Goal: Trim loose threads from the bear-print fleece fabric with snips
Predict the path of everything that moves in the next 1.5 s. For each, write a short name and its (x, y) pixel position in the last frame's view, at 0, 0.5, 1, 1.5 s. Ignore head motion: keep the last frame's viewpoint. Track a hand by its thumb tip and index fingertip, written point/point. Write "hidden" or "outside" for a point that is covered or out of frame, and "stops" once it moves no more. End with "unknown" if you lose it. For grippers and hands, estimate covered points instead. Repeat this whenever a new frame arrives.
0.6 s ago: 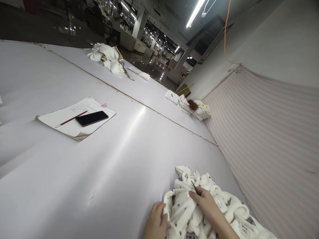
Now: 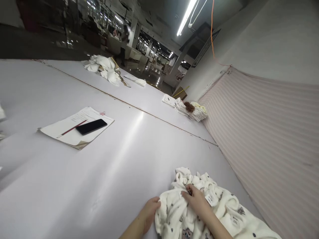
black thread snips: (189, 191) (122, 185) (27, 114) (61, 123)
crumpled white bear-print fleece bundle: (207, 209) (169, 180) hidden hidden
left hand: (166, 199)/(167, 204) (124, 185)/(130, 184) (34, 111)/(39, 116) (62, 124)/(62, 126)
right hand: (186, 191)/(188, 195) (124, 188)/(122, 181) (74, 127)/(75, 122) (78, 121)/(76, 120)

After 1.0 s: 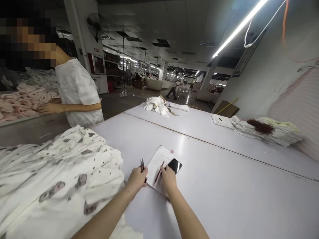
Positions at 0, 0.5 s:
right hand: (162, 173)/(161, 167) (161, 165)/(159, 163)

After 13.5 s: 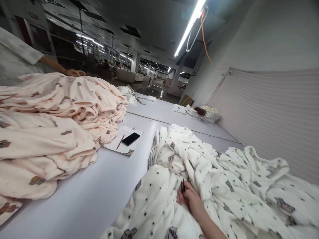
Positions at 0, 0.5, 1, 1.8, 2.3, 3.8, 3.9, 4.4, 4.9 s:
black thread snips: (183, 187) outside hidden hidden hidden hidden hidden hidden hidden
large white bear-print fleece stack: (174, 183) (166, 231) outside stops
white bear-print fleece garment: (155, 212) outside hidden hidden hidden hidden hidden hidden hidden
right hand: (183, 192)/(182, 191) outside outside unknown

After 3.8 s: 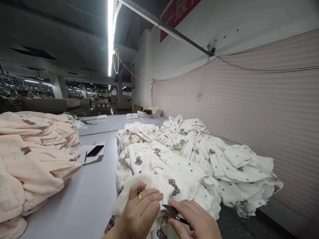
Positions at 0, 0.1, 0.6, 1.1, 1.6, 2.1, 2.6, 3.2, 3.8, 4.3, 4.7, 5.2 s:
black thread snips: (174, 214) (176, 213) (179, 206) (181, 205) (178, 204) (174, 202) (176, 201) (179, 199) (190, 195) (190, 187) (190, 181) (188, 184)
white bear-print fleece garment: (157, 187) (158, 188) (159, 186) (159, 184) (160, 183) (159, 182) (159, 181) (160, 180) (163, 180) (170, 177) (168, 173) (168, 173)
left hand: (153, 205)/(160, 212) (155, 205)/(161, 213) (159, 194)/(162, 200) (153, 204)/(160, 203) (160, 196)/(163, 200) (161, 190)/(160, 188) (164, 189)/(162, 191) (169, 191)/(167, 193) (150, 167)/(149, 169) (164, 169)/(167, 173) (160, 154)/(161, 161) (168, 183)/(168, 184)
right hand: (172, 218)/(167, 204) (173, 217)/(168, 204) (173, 202)/(171, 199) (177, 205)/(172, 197) (174, 200)/(172, 195) (168, 198)/(164, 198) (169, 199)/(167, 193) (173, 197)/(168, 193) (185, 192)/(183, 190) unknown

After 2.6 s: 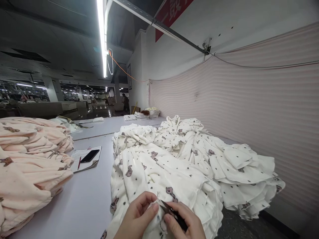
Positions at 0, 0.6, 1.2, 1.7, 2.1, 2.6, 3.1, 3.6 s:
black thread snips: (174, 214) (177, 212) (190, 206) (190, 196) (189, 189) (187, 194) (188, 201) (186, 194)
white bear-print fleece garment: (155, 192) (156, 191) (158, 191) (167, 186) (165, 181) stops
left hand: (159, 202)/(158, 204) (166, 204)/(164, 206) (143, 177)/(143, 179) (161, 177)/(164, 180) (155, 160)/(156, 168) (165, 194)/(165, 195) (166, 180)/(165, 184) (172, 184)/(171, 190)
right hand: (166, 212)/(163, 205) (170, 210)/(165, 205) (184, 203)/(182, 200) unknown

